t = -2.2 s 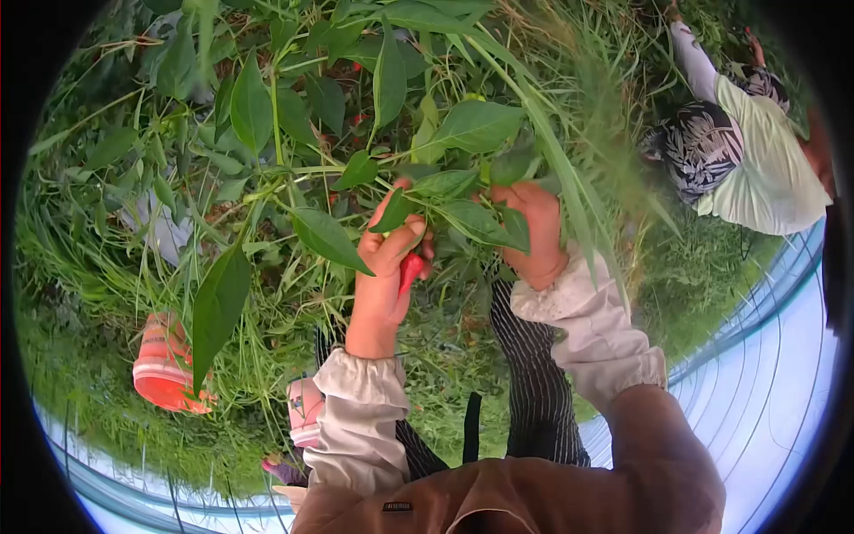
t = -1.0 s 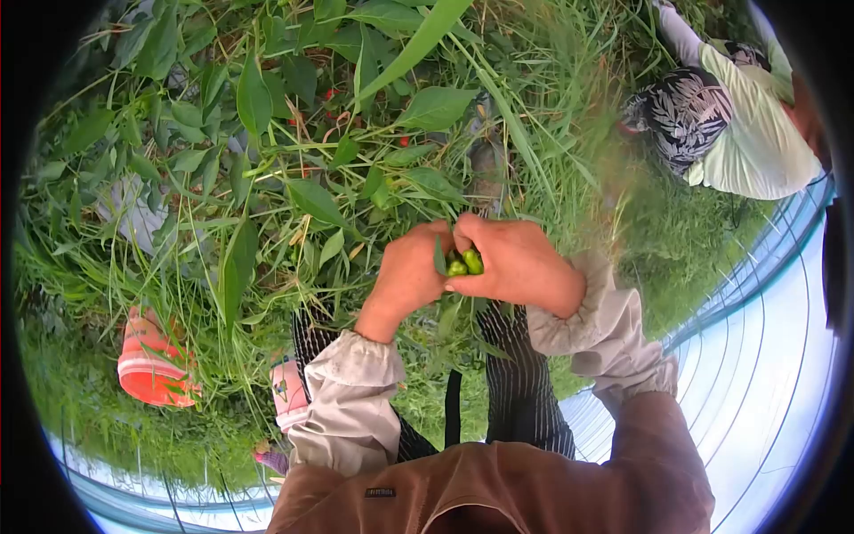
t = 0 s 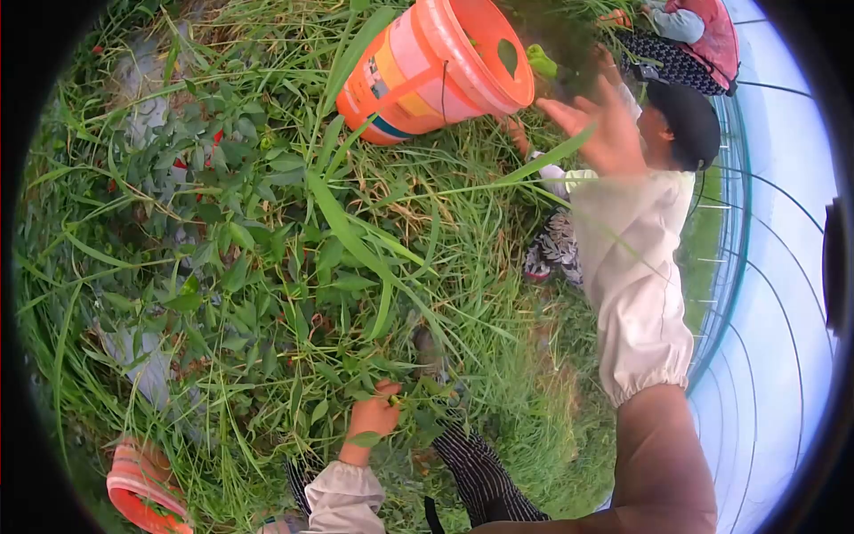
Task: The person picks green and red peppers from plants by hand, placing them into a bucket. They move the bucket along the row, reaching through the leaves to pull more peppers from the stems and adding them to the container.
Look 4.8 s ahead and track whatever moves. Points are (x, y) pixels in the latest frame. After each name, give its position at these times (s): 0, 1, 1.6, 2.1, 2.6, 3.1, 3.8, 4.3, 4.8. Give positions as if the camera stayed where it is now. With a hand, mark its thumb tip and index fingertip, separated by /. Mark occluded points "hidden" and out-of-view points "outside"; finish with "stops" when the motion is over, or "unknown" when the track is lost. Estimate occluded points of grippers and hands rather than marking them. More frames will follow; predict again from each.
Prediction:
handful of green peppers: hidden hidden (382, 380) (433, 413) (434, 424) (424, 429) (427, 425) (429, 423) (435, 420)
small green pepper: hidden hidden hidden hidden (454, 421) (464, 422) (477, 424) hidden hidden
left hand: (396, 405)/(398, 388) (419, 450)/(413, 446) (400, 399)/(394, 393) (426, 433)/(422, 413) (415, 439)/(423, 421) (425, 436)/(423, 417) (428, 431)/(425, 412) stops
right hand: (597, 79)/(572, 87) (360, 307)/(382, 288) (405, 409)/(400, 392) (452, 466)/(452, 457) (466, 402)/(464, 399) (477, 407)/(469, 403) (472, 426)/(477, 400) (599, 386)/(622, 355) (431, 425)/(448, 400)

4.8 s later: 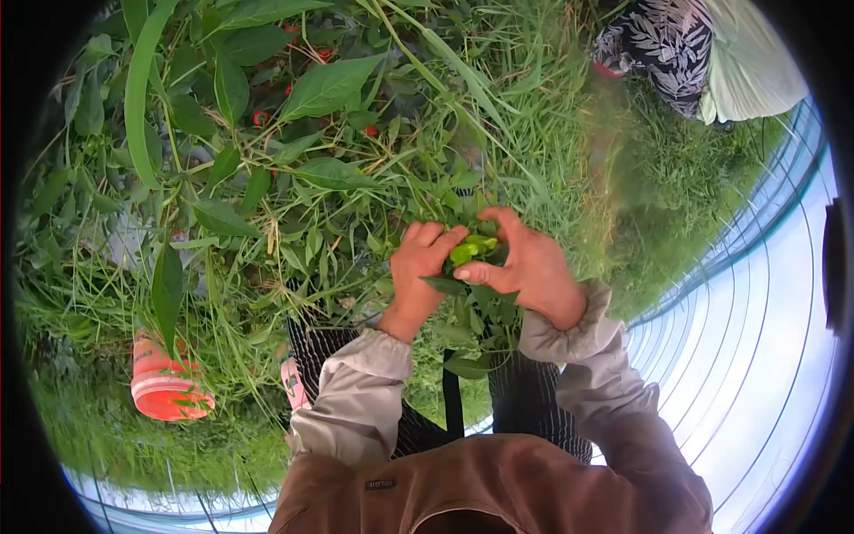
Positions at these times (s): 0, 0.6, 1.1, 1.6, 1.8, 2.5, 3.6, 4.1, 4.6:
red pepper: hidden hidden hidden hidden hidden hidden (275, 248) (199, 319) hidden
handful of green peppers: (471, 250) (497, 251) (658, 223) hidden hidden hidden hidden hidden hidden
left hand: (464, 258)/(463, 231) (466, 261)/(471, 231) (461, 259)/(466, 235) (454, 268)/(462, 245) (444, 273)/(456, 248) (428, 287)/(438, 270) (259, 196)/(260, 178) (181, 290)/(179, 276) (172, 429)/(155, 424)
right hand: (465, 263)/(493, 219) (479, 266)/(486, 233) (668, 205)/(650, 186) unknown

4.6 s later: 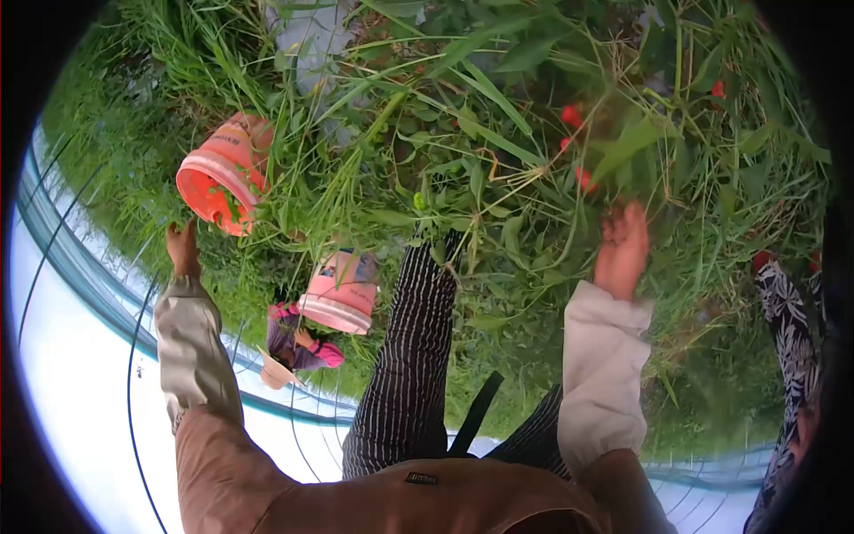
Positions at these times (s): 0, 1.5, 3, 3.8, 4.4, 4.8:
handful of red peppers: hidden (496, 156) (536, 175) (529, 128) (523, 95) (544, 125)
left hand: (201, 226)/(188, 208) (496, 155)/(512, 147) (553, 159)/(533, 140) (502, 205)/(508, 178) (506, 119)/(532, 96) (522, 103)/(531, 93)
right hand: (632, 209)/(628, 199) (643, 210)/(606, 200) (653, 208)/(623, 195) (643, 204)/(623, 190) (628, 201)/(613, 190) (626, 203)/(617, 191)

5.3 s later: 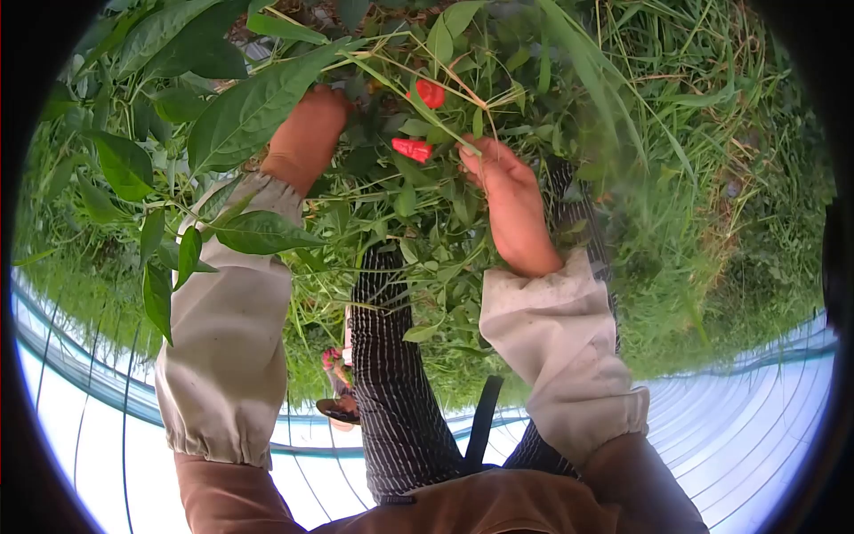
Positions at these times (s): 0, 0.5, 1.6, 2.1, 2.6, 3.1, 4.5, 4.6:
handful of red peppers: (366, 183) (406, 235) (399, 242) (324, 195) (318, 227) (298, 324) (423, 277) (418, 275)
left hand: (325, 120)/(327, 109) (417, 246)/(412, 230) (433, 218)/(405, 214) (367, 183)/(353, 164) (363, 212)/(342, 192) (329, 362)/(298, 293) (433, 264)/(436, 241) (435, 269)/(433, 250)
right hand: (473, 148)/(458, 146) (479, 142)/(461, 137) (434, 179)/(451, 191) (417, 216)/(425, 205) (419, 228)/(421, 213) (423, 244)/(422, 234) (432, 241)/(410, 193) (426, 239)/(417, 199)

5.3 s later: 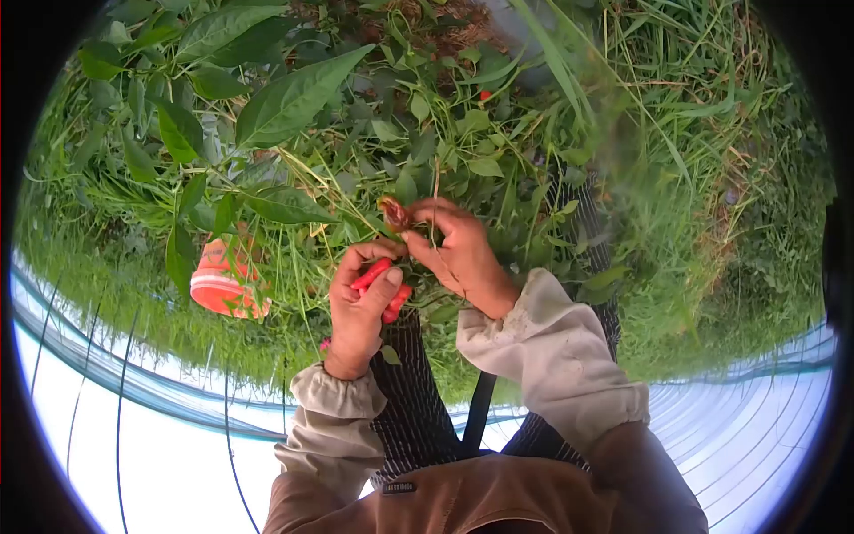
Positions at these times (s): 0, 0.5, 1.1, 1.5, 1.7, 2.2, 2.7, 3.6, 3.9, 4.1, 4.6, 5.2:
handful of red peppers: (382, 286) (343, 296) (232, 334) hidden hidden hidden hidden hidden hidden hidden hidden hidden
handful of red peppers: hidden hidden hidden hidden hidden hidden (427, 201) (383, 247) (420, 223) (442, 237) (495, 265) (475, 31)
left hand: (405, 277)/(396, 251) (369, 291)/(363, 245) (216, 327)/(219, 318) (198, 305)/(197, 301) (251, 257)/(244, 242) (338, 54)/(345, 56) (399, 178)/(392, 153) (399, 281)/(389, 251) (400, 265)/(402, 221) (413, 272)/(422, 219) (446, 272)/(468, 242) (460, 42)/(448, 44)
right hand: (406, 240)/(409, 220) (389, 275)/(387, 245) (384, 240)/(390, 224) (377, 243)/(385, 233) (400, 255)/(398, 243) (412, 274)/(412, 263) (459, 223)/(483, 153) (415, 258)/(405, 227) (433, 252)/(435, 248) (439, 255)/(444, 252) (442, 249)/(448, 247) (444, 259)/(452, 253)

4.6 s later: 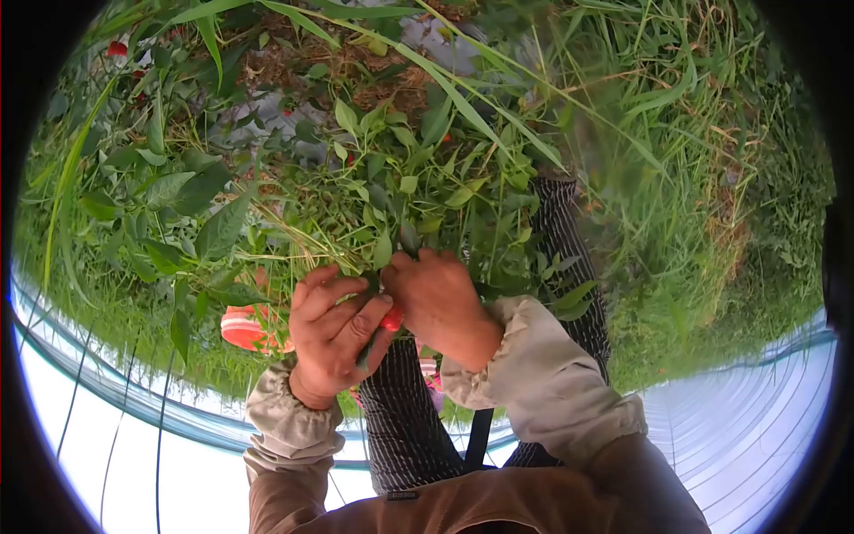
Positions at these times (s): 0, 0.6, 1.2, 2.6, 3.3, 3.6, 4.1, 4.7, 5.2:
handful of red peppers: (390, 320) (394, 92) (352, 257) (321, 247) (337, 347) (347, 360) (367, 383) (276, 156) (239, 77)
left hand: (384, 319)/(388, 297) (390, 102)/(383, 105) (386, 271)/(380, 242) (360, 224)/(359, 215) (365, 327)/(353, 306) (342, 329)/(378, 322) (388, 367)/(382, 356) (261, 121)/(268, 129) (215, 56)/(235, 50)
right hand: (398, 295)/(404, 292) (412, 299)/(420, 292) (411, 289)/(407, 278) (400, 279)/(394, 266) (379, 292)/(361, 237) (371, 304)/(353, 251) (382, 310)/(379, 296) (397, 315)/(400, 301) (393, 314)/(399, 301)

